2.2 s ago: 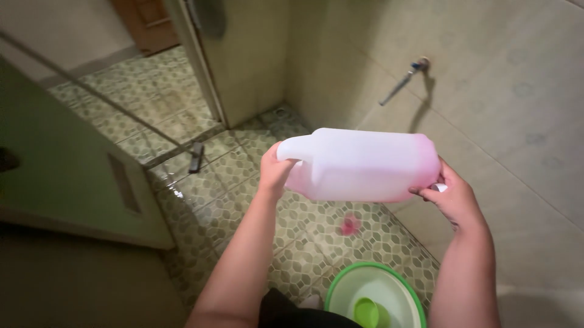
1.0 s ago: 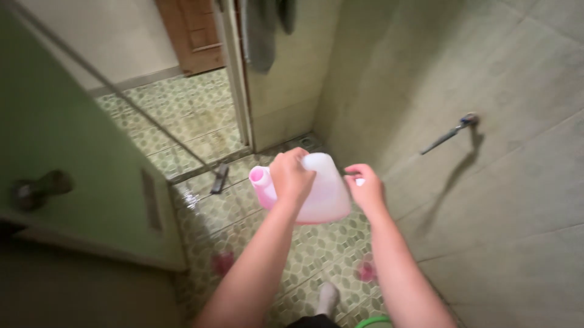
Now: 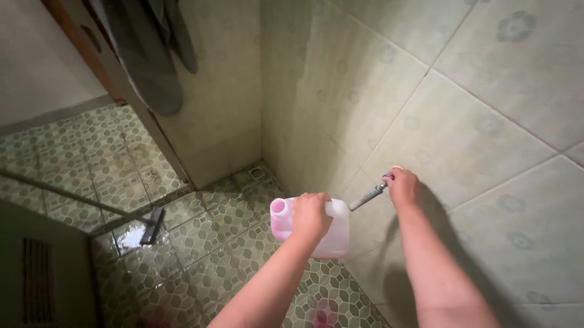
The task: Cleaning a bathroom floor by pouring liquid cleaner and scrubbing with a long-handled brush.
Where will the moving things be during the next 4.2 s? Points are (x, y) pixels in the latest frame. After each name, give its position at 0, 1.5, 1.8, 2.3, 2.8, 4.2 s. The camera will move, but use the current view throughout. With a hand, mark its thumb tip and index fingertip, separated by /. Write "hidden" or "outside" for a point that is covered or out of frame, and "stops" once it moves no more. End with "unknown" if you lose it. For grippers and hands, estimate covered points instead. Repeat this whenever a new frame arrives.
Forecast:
translucent jug of pink cleaner: (318, 230) (45, 111) (21, 77) (32, 30) outside outside
white jug cap: hidden (42, 74) (25, 54) (9, 17) outside outside
left hand: (327, 216)/(328, 203) (54, 94)/(59, 89) (26, 59)/(30, 48) (33, 21)/(38, 11) outside outside
right hand: (384, 178)/(389, 176) (35, 82)/(33, 72) (15, 57)/(33, 44) (9, 23)/(13, 12) outside outside

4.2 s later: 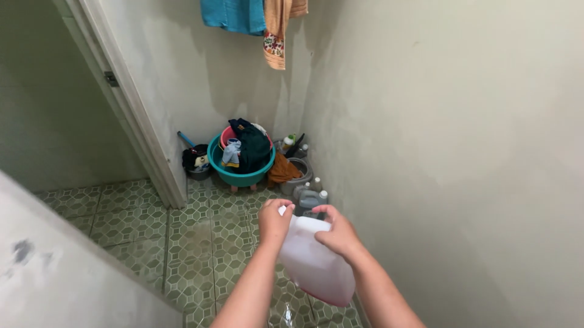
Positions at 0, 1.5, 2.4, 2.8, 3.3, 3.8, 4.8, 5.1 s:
translucent jug of pink cleaner: (315, 260) (321, 221) (303, 221) stops
white jug cap: (283, 210) (342, 218) (336, 228) (336, 228) hidden hidden hidden hidden
left hand: (292, 206)/(286, 200) (320, 190)/(318, 190) (305, 185)/(305, 185) (247, 187)/(246, 183) outside outside outside outside
right hand: (318, 235)/(316, 210) (321, 220)/(317, 220) (304, 198)/(302, 200) (244, 180)/(239, 184) outside outside outside unknown

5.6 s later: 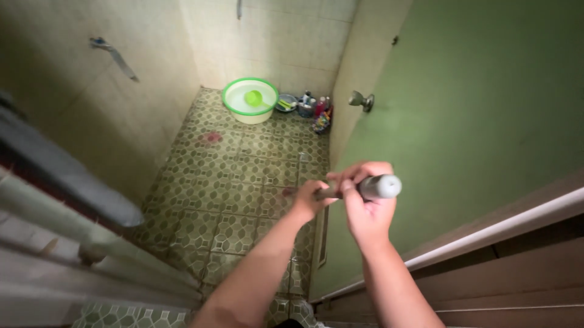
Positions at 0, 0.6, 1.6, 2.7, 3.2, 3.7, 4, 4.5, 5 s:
long-handled scrub brush: (328, 192) (321, 149) (302, 99) (272, 78) (262, 83) (256, 82) (253, 79) stops
left hand: (334, 201)/(327, 191) (334, 168)/(328, 161) (312, 128)/(304, 126) (283, 107)/(286, 109) (280, 115)/(281, 114) (273, 116)/(273, 115) (269, 113)/(271, 112) stops
right hand: (346, 180)/(361, 176) (316, 119)/(324, 115) (288, 57)/(297, 57) (246, 46)/(254, 39) (234, 44)/(242, 44) (229, 40)/(236, 39) (226, 39)/(234, 39) (224, 35)/(233, 37) (223, 34)/(232, 36)

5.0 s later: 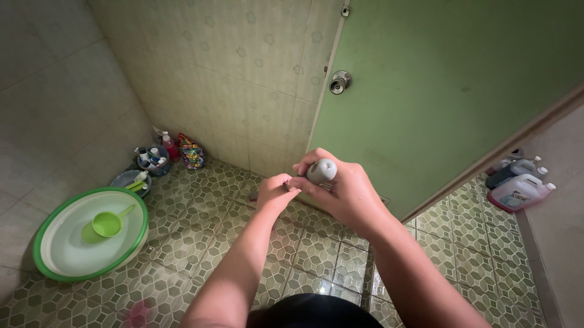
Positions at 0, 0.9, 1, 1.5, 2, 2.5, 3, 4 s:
right hand: (294, 185)/(302, 172) (286, 192)/(295, 178) (287, 191)/(294, 178) (285, 194)/(294, 181) stops

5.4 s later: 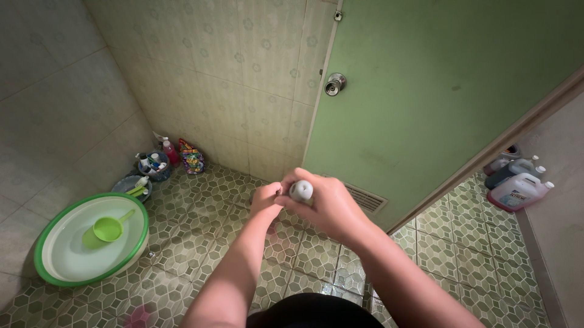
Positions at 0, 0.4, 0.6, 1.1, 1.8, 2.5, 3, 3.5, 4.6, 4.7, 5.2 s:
long-handled scrub brush: (278, 194) (279, 194) (284, 196) (283, 188) (323, 195) (322, 190) (340, 166) (336, 159) (366, 181) (374, 180) (405, 162)
left hand: (283, 192)/(281, 197) (289, 194)/(284, 189) (294, 201)/(286, 192) (298, 184)/(299, 182) (327, 209)/(322, 202) (317, 192)/(315, 194) (322, 174)/(315, 181) (324, 176)/(318, 179) (334, 195)/(336, 197) (342, 195)/(344, 200) (371, 178)/(375, 183)
right hand: (279, 203)/(287, 190) (280, 191)/(290, 183) (291, 208)/(294, 180) (282, 199)/(285, 183) (360, 171)/(374, 157) (406, 162)/(405, 166) (400, 136)/(412, 123) (407, 125)/(411, 109) (440, 139)/(441, 142) (446, 137)/(447, 141) (481, 105)/(484, 112)

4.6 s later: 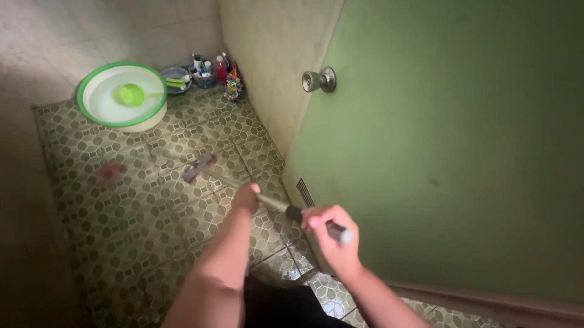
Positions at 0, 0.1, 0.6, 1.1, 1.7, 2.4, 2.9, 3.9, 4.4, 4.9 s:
long-handled scrub brush: (267, 200) (275, 207) (308, 215) (321, 224) (206, 234) (92, 142) (51, 76) (23, 35) (40, 47) (31, 89)
left hand: (264, 194)/(264, 198) (268, 200)/(267, 206) (297, 207)/(296, 215) (309, 214)/(307, 224) (225, 213)/(210, 215) (133, 136)/(127, 143) (91, 80)/(85, 87) (63, 45)/(62, 52) (78, 54)/(74, 62) (75, 96)/(70, 98)
right hand: (320, 217)/(323, 221) (334, 222)/(335, 227) (391, 220)/(392, 232) (429, 218)/(428, 236) (222, 265)/(236, 264) (89, 137)/(97, 142) (34, 51)/(37, 54) outside/(9, 16) (23, 29)/(35, 36) outside/(10, 27)

